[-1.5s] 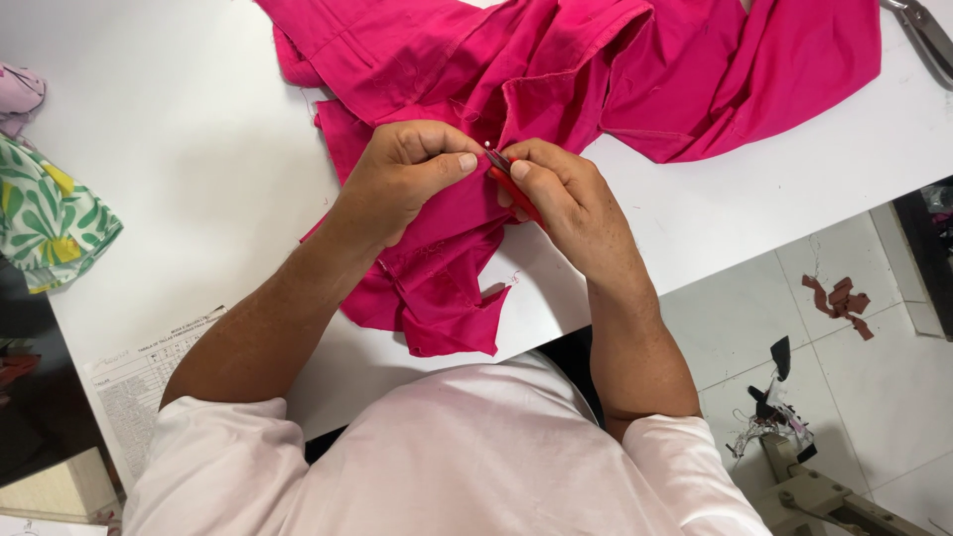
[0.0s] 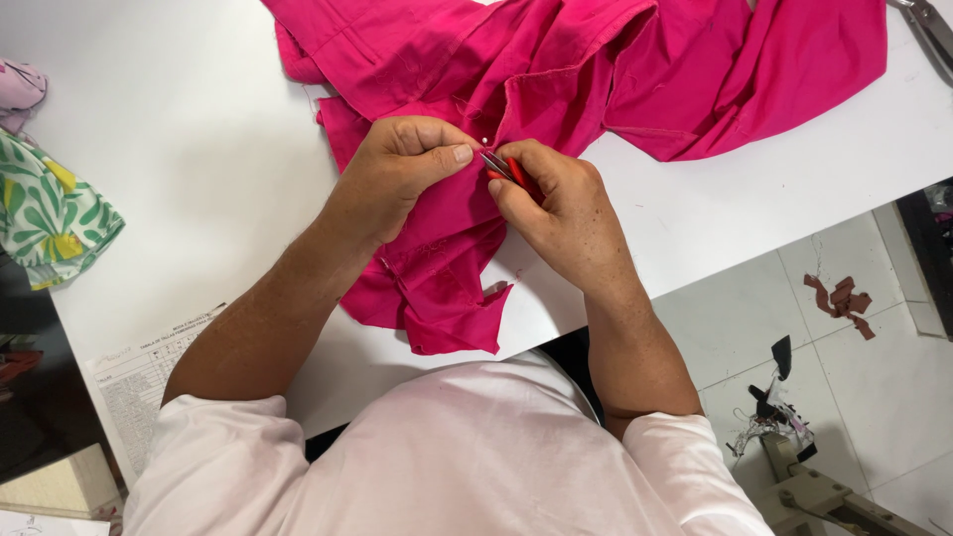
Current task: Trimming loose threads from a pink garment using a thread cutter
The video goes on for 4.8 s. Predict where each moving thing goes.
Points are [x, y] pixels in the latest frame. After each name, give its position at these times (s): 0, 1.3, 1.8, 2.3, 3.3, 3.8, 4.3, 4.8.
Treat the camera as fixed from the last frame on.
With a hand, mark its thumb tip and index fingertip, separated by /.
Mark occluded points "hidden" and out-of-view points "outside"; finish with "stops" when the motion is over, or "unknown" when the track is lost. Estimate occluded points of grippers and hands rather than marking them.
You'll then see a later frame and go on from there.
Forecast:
left hand: [477, 152]/[488, 154] [473, 167]/[488, 151] [479, 168]/[489, 146] [476, 167]/[486, 147] [475, 166]/[484, 149] [475, 167]/[484, 147] [476, 170]/[486, 154] [469, 173]/[479, 167]
right hand: [500, 185]/[490, 175] [506, 186]/[501, 165] [499, 185]/[492, 164] [499, 179]/[489, 159] [498, 181]/[488, 160] [500, 188]/[493, 165] [496, 181]/[488, 157] [488, 177]/[488, 145]

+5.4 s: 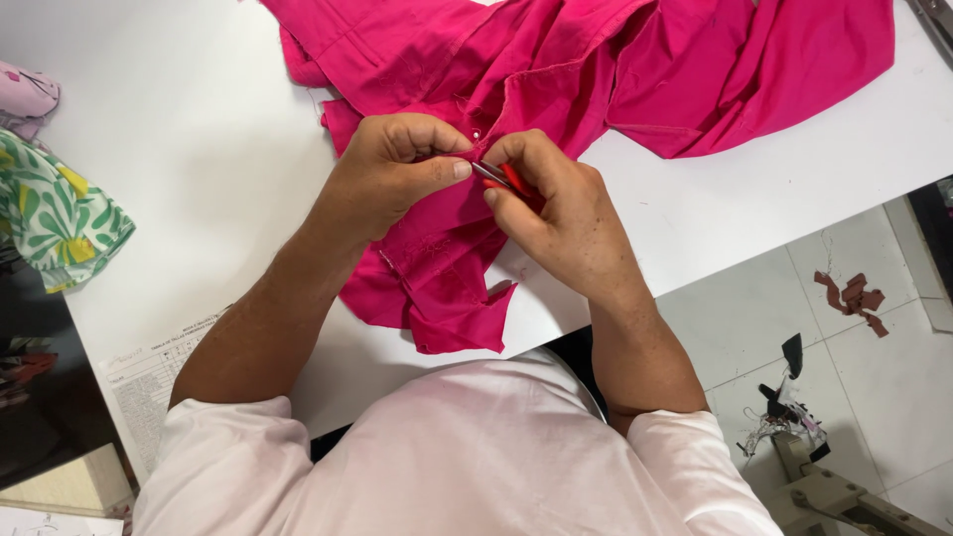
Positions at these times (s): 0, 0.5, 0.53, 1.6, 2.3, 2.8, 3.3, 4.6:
red-handled thread cutter: [503, 179] [502, 169] [501, 169] [501, 167] [531, 160] [501, 174] [500, 171] [521, 161]
right hand: [497, 192]/[489, 177] [488, 178]/[485, 163] [488, 179]/[485, 163] [487, 177]/[484, 159] [514, 168]/[515, 141] [491, 188]/[485, 167] [489, 183]/[484, 165] [488, 170]/[497, 148]

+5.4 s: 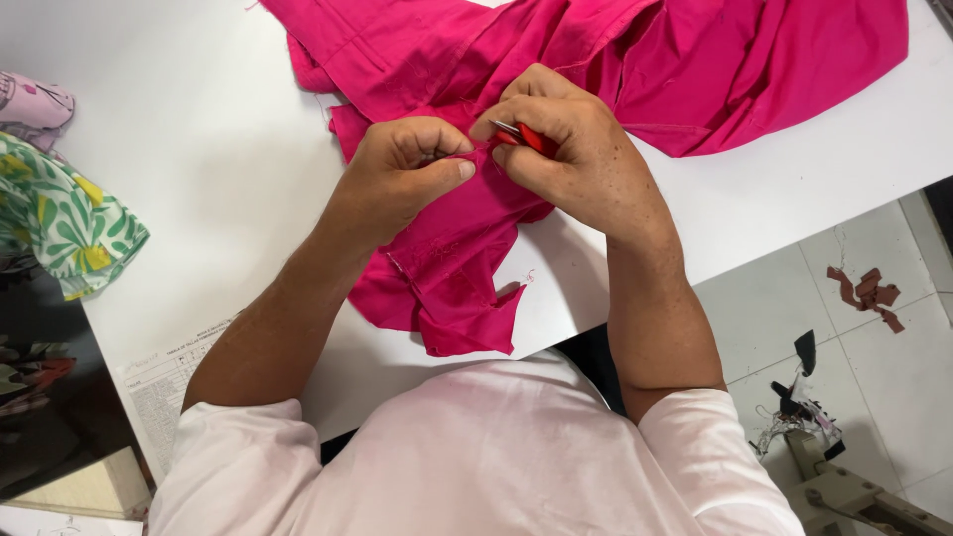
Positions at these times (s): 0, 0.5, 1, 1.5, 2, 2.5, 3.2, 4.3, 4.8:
red-handled thread cutter: [523, 136] [528, 154] [521, 176] [513, 176] stops
right hand: [503, 147]/[469, 142] [500, 146]/[501, 152] [510, 188]/[507, 170] [503, 188]/[498, 174] [499, 187]/[493, 164] [495, 186]/[495, 166] [496, 188]/[495, 156] stops

